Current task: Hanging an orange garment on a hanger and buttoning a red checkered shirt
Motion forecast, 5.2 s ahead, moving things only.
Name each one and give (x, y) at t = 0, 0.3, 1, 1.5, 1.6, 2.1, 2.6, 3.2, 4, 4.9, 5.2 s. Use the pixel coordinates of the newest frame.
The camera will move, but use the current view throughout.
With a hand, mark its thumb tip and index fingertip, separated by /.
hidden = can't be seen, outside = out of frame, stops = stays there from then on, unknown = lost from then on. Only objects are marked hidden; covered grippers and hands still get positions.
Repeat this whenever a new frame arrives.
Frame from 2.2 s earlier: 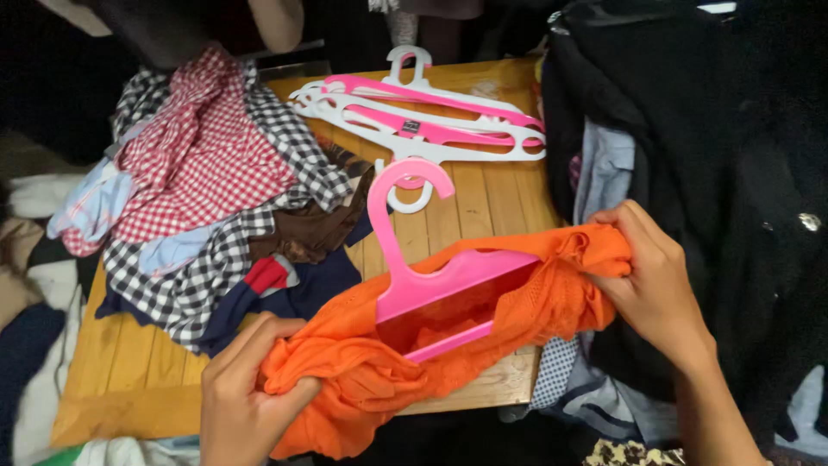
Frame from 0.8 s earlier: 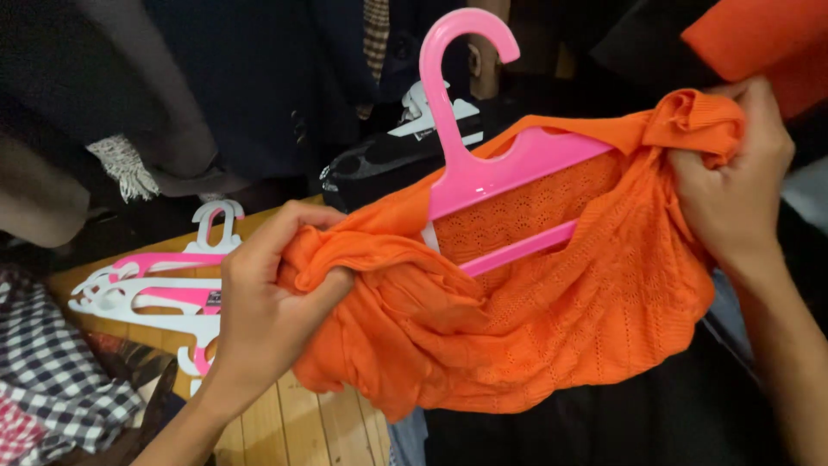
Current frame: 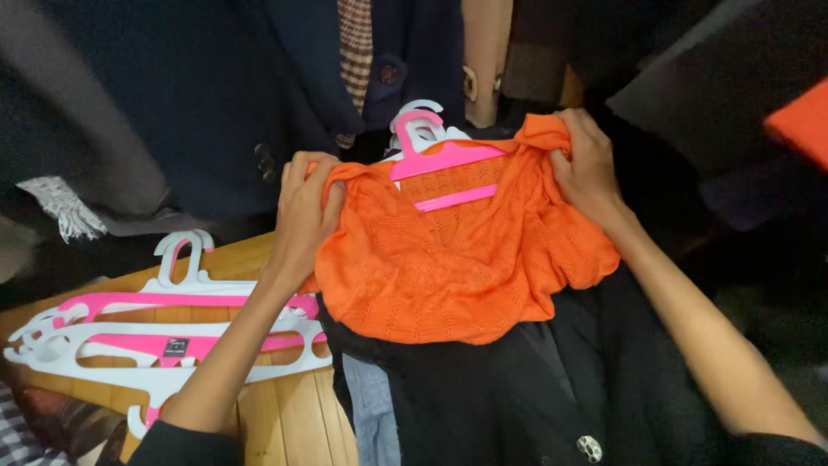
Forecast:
orange knit cardigan: (453, 252) (471, 256) (512, 379) (505, 360) (513, 376) (540, 462) (521, 392) outside (517, 362) (515, 339) (516, 351)
pink plastic hanger: (440, 160) (449, 161) (457, 205) (457, 205) (457, 205) (457, 205) (457, 205) (457, 205) (451, 191) (448, 139) (451, 172)
left hand: (339, 181)/(342, 173) (360, 195)/(373, 196) outside outside/(481, 463) outside outside outside outside (362, 244)/(347, 239) (367, 198)/(350, 161) (490, 438)/(492, 402)
right hand: (558, 138)/(552, 130) (591, 132)/(578, 114) outside outside/(585, 452) outside outside outside outside (622, 364)/(608, 319) (636, 312)/(641, 266) (679, 358)/(693, 338)

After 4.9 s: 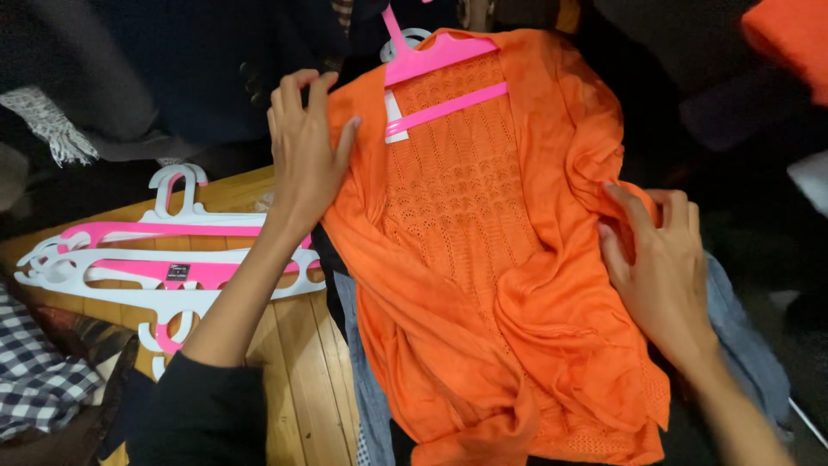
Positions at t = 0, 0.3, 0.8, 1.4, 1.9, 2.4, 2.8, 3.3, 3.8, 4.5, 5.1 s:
orange knit cardigan: (492, 252) (490, 260) (505, 281) (505, 308) (495, 291) (494, 294) (488, 292) (484, 301) (493, 316) (492, 289) (493, 277)
pink plastic hanger: (433, 58) (436, 103) stops
left hand: (353, 118)/(334, 78) (459, 321)/(463, 294) (478, 410)/(509, 440) outside/(454, 455) outside/(593, 461) (468, 450)/(478, 459) (442, 408)/(396, 414) (400, 435)/(401, 430) outside (481, 462)/(499, 412) (550, 426)/(533, 440)
right hand: (605, 227)/(613, 183) (641, 269)/(656, 252) (737, 346)/(695, 291) (639, 396)/(631, 394) (695, 458)/(687, 442) (683, 402)/(653, 386) (633, 407)/(640, 382) (582, 456)/(565, 444) outside (489, 413)/(478, 371) (596, 360)/(584, 343)

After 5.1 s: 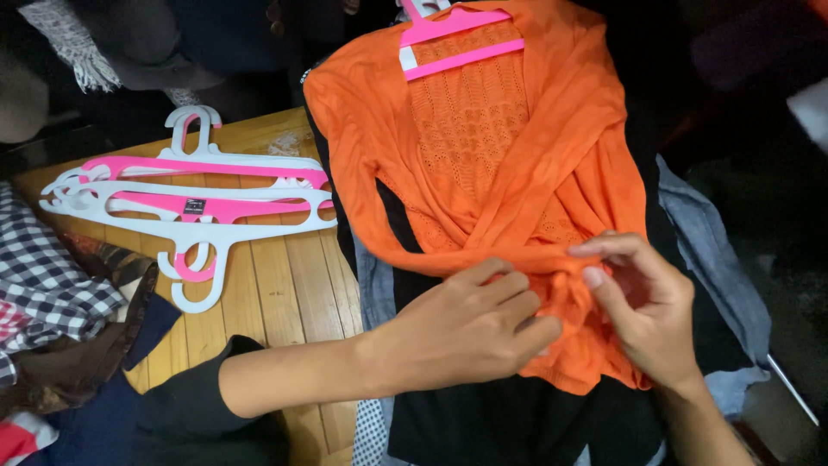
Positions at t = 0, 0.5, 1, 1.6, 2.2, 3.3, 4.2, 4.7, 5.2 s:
orange knit cardigan: (498, 188) (500, 181) (502, 198) (520, 227) (517, 234) (508, 246) (510, 264) (496, 255) (436, 279)
left hand: (543, 311)/(527, 324) (465, 289)/(505, 279) (452, 388)/(533, 325) (539, 398)/(535, 384) (403, 296)/(410, 267) (420, 394)/(421, 401) (490, 414)/(477, 399) (521, 370)/(566, 326) (329, 381)/(329, 338)
right hand: (589, 267)/(579, 254) (570, 275)/(559, 247) (613, 296)/(663, 249) (743, 300)/(770, 300) (538, 356)/(519, 333) (630, 381)/(585, 357) (581, 320)/(562, 321) (642, 320)/(633, 290) (462, 381)/(461, 347)

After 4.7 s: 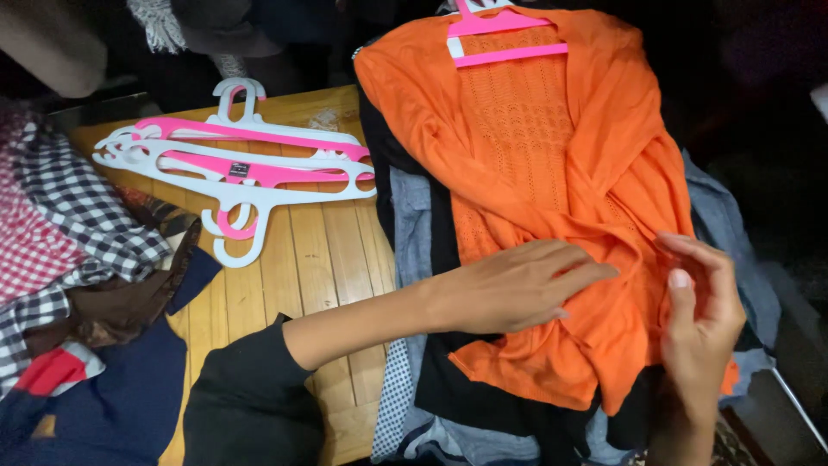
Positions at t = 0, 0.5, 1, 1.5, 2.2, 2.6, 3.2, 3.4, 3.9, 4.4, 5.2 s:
orange knit cardigan: (550, 207) (184, 101) stops
red checkered shirt: (32, 233) (32, 233) (32, 233) (32, 233) (18, 217) (22, 220) (44, 244) (78, 236) (125, 236) (98, 235) (153, 185)
left hand: (564, 316)/(611, 272) (388, 314)/(396, 270) (185, 351)/(176, 315) (25, 291)/(9, 276) (20, 261)/(26, 260) outside (43, 337)/(66, 323) (13, 321)/outside (60, 303)/(37, 278) outside outside
right hand: (682, 267)/(672, 244) (524, 304)/(523, 278) (337, 312)/(329, 293) (152, 332)/(129, 324) (57, 271)/(38, 254) (64, 273)/(62, 227) (90, 279)/(121, 215) (119, 262)/(144, 214) (161, 239)/(168, 217) (117, 285)/(130, 263) (83, 234)/(82, 227)

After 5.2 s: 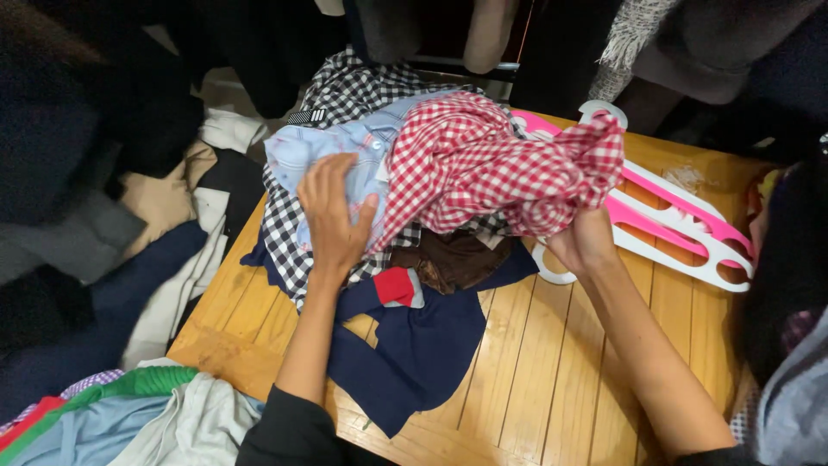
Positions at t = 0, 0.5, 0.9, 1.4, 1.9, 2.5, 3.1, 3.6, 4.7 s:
red checkered shirt: (492, 168) (471, 215) (454, 246) (475, 260) (471, 274) (473, 287) (476, 313) (521, 291) (506, 313)
light blue plaid shirt: (330, 162) (315, 165) (314, 147) (368, 153) (368, 153) (376, 158) (372, 159) (368, 173) (368, 173)
left hand: (375, 196)/(357, 160) (297, 179)/(296, 186) (349, 177)/(307, 156) (440, 277)/(435, 212) (407, 209)/(401, 190) (439, 233)/(429, 174) (385, 187)/(329, 143) (414, 207)/(444, 205) (448, 312)/(433, 234)
right hand: (523, 208)/(513, 199) (538, 221)/(522, 204) (480, 247)/(482, 221) (465, 248)/(468, 185) (498, 257)/(454, 227) (484, 301)/(458, 289) (535, 363)/(546, 351) (585, 201)/(557, 202) (539, 219)/(529, 169)

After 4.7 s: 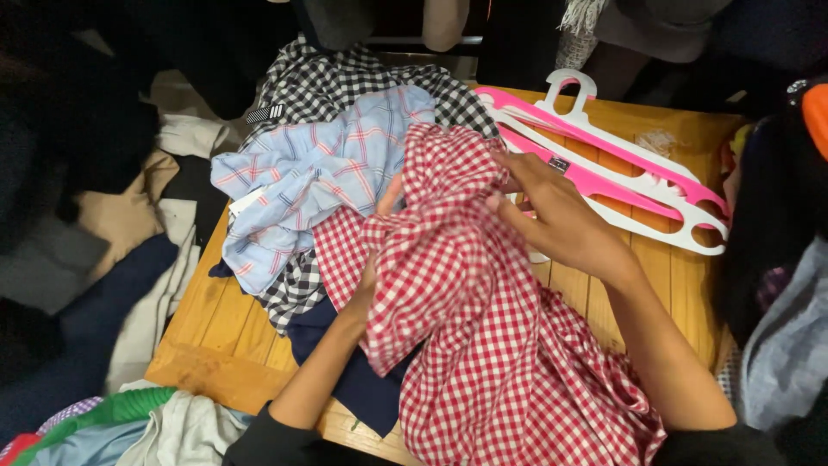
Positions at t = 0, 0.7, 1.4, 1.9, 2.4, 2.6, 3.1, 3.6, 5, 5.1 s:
red checkered shirt: (479, 304) (490, 296) (524, 310) (609, 396) (676, 437) (579, 464) (511, 352) (506, 338) (533, 359) (533, 362)
light blue plaid shirt: (317, 171) (317, 171) (332, 205) (323, 194) (341, 183) stops
left hand: (426, 305)/(405, 226) (449, 252)/(403, 177) (446, 263)/(434, 245) (349, 243)/(267, 173) (418, 324)/(443, 317) (240, 411)/(350, 317) (333, 262)/(320, 235) (423, 340)/(379, 335) (441, 393)/(431, 343) (450, 394)/(466, 370)
right hand: (502, 204)/(488, 152) (507, 224)/(473, 205) (622, 184)/(569, 144) (695, 323)/(645, 280) outside outside (737, 247)/(742, 220) (590, 383)/(627, 402) (682, 375)/(672, 298) (651, 390)/(648, 312)

